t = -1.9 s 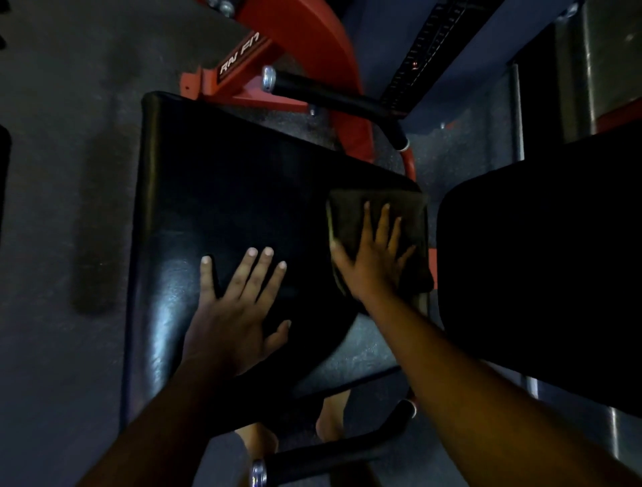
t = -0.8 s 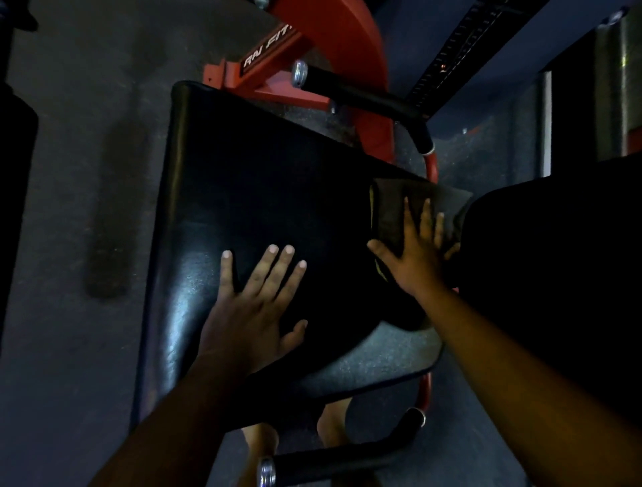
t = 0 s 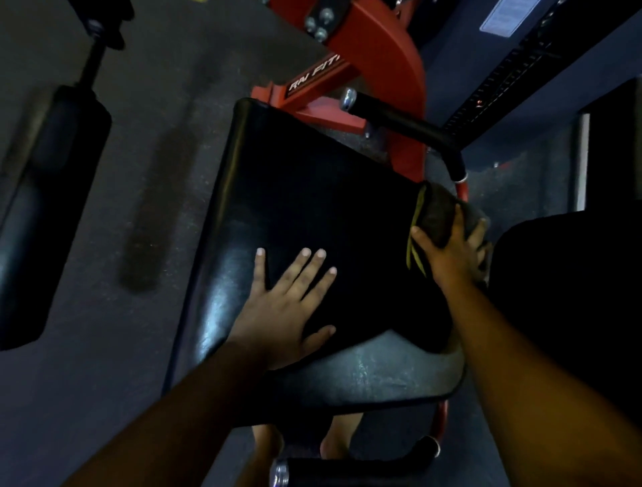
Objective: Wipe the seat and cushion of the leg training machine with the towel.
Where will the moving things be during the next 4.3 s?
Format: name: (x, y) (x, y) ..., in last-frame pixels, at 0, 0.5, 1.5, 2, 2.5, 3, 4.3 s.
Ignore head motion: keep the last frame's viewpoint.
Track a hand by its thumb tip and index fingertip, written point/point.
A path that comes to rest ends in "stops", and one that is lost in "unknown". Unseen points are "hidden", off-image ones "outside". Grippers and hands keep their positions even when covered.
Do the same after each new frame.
gray and green microfiber towel: (445, 231) (432, 224) (279, 178) (306, 232) (273, 154) (288, 358) (353, 339)
left hand: (331, 323)/(326, 266) (283, 274)/(258, 212) (266, 269)/(227, 202) (268, 259)/(236, 202) (224, 255)/(186, 205) (230, 380)/(214, 314) (292, 386)/(280, 320)
right hand: (414, 228)/(458, 209) (394, 207)/(431, 198) (256, 194)/(267, 146) (281, 241)/(305, 193) (233, 169)/(252, 123) (258, 424)/(245, 364) (317, 343)/(337, 299)

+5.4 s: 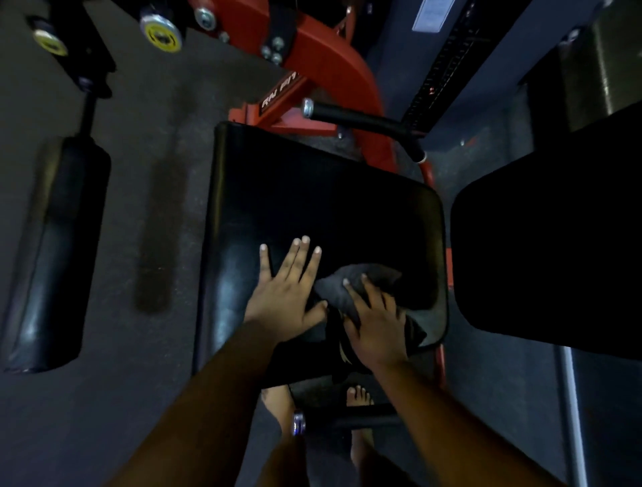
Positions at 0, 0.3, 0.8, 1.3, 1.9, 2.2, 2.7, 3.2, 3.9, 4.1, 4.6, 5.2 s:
gray and green microfiber towel: (367, 311) (350, 369) outside outside outside outside outside hidden outside outside outside (6, 266)
left hand: (325, 302)/(312, 248) (326, 373)/(310, 338) outside unknown
right hand: (345, 318)/(349, 282) (334, 384)/(331, 324) outside/(204, 427) outside outside outside outside unknown

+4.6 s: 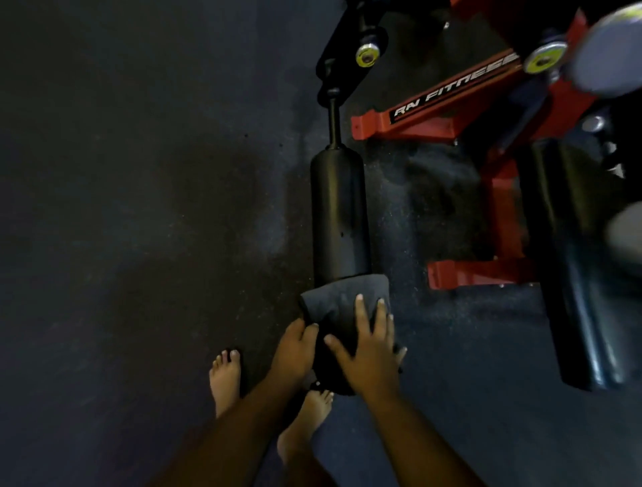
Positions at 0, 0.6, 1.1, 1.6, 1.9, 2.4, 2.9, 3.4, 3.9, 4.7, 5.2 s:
gray and green microfiber towel: (347, 326) (346, 286) (339, 210) (336, 207) (344, 261) (339, 190) (340, 225) (351, 319) (340, 266) outside hidden
left hand: (313, 325)/(314, 317) (319, 249)/(304, 237) (318, 217)/(309, 209) (307, 209)/(302, 204) (314, 206)/(309, 208) (322, 215)/(314, 209) (321, 213)/(314, 207) (325, 253)/(314, 247) (309, 249)/(297, 244) outside unknown
right hand: (327, 335)/(364, 296) (333, 292)/(349, 256) (325, 195)/(345, 167) (321, 196)/(345, 160) (337, 262)/(352, 222) (319, 179)/(351, 146) (328, 210)/(351, 175) (348, 312)/(362, 268) (327, 272)/(332, 233) outside unknown

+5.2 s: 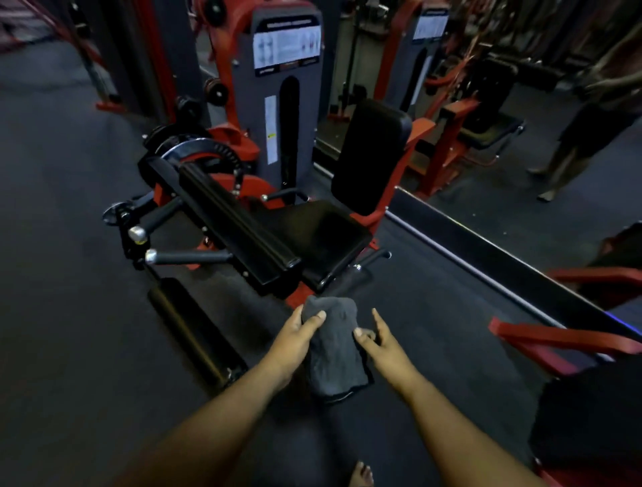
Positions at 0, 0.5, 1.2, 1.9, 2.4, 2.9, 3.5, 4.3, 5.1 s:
gray and green microfiber towel: (335, 347) (417, 263) (414, 159) (387, 123) (384, 125) (387, 130) (366, 132) (349, 181) (378, 157)
left hand: (325, 316)/(325, 307) (402, 224)/(399, 223) (400, 153)/(394, 153) (375, 145)/(365, 145) (382, 154)/(361, 150) (380, 169)/(357, 161) (380, 173)/(355, 170) (368, 211)/(351, 214) (383, 184)/(357, 185)
right hand: (355, 330)/(375, 309) (432, 246)/(433, 243) (422, 143)/(436, 132) (376, 128)/(376, 107) (379, 139)/(365, 127) (380, 147)/(364, 136) (358, 155)/(344, 142) (342, 199)/(330, 191) (386, 169)/(371, 166)

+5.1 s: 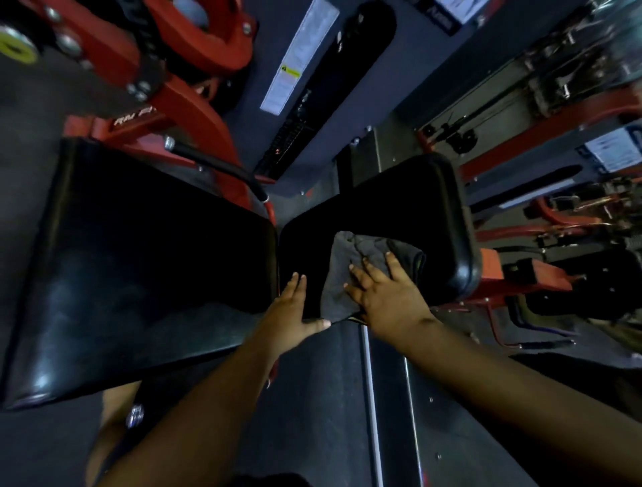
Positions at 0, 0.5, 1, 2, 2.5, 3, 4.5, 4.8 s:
gray and green microfiber towel: (369, 273) (431, 235) (426, 227) (297, 281) (372, 287) (417, 212) hidden hidden
left hand: (332, 321)/(302, 272) (401, 295)/(375, 257) (373, 301)/(357, 239) (284, 333)/(258, 299) (328, 329)/(299, 271) (385, 273)/(357, 215) unknown
right hand: (358, 308)/(344, 275) (396, 240)/(424, 186) (404, 224)/(415, 180) (273, 290)/(270, 267) (357, 310)/(345, 278) (415, 201)/(427, 156) unknown

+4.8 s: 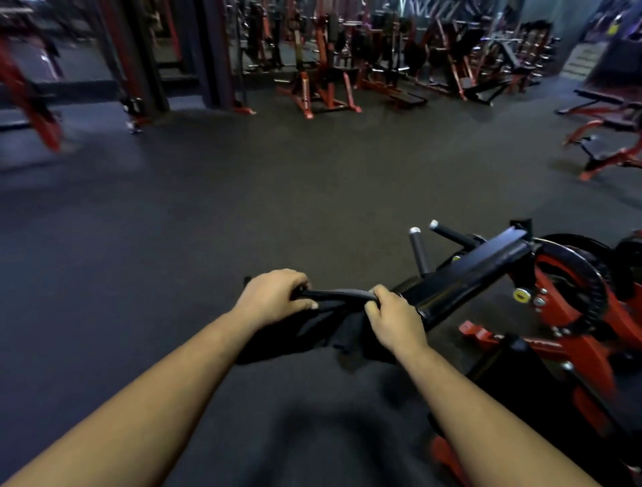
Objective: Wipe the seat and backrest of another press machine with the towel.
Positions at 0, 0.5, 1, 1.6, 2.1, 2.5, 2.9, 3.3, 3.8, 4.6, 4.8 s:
gray and green microfiber towel: (316, 323) (261, 267) (227, 222) (144, 185) (139, 149) (120, 132) (101, 122) (108, 101) (112, 83) (101, 65) (98, 61)
left hand: (319, 303)/(305, 294) (216, 244)/(197, 246) (207, 217)/(210, 225) (148, 184)/(149, 187) (116, 149)/(117, 144) (96, 119)/(89, 121) (71, 106)/(73, 113) (89, 101)/(87, 98) (101, 82)/(96, 79) (95, 59)/(95, 57) (90, 52)/(90, 51)
right hand: (370, 302)/(371, 302) (302, 242)/(314, 242) (246, 198)/(252, 213) (144, 196)/(148, 201) (153, 139)/(156, 145) (137, 118)/(139, 120) (111, 108)/(113, 111) (120, 93)/(120, 91) (121, 78)/(121, 78) (102, 60)/(99, 56) (107, 57)/(107, 55)

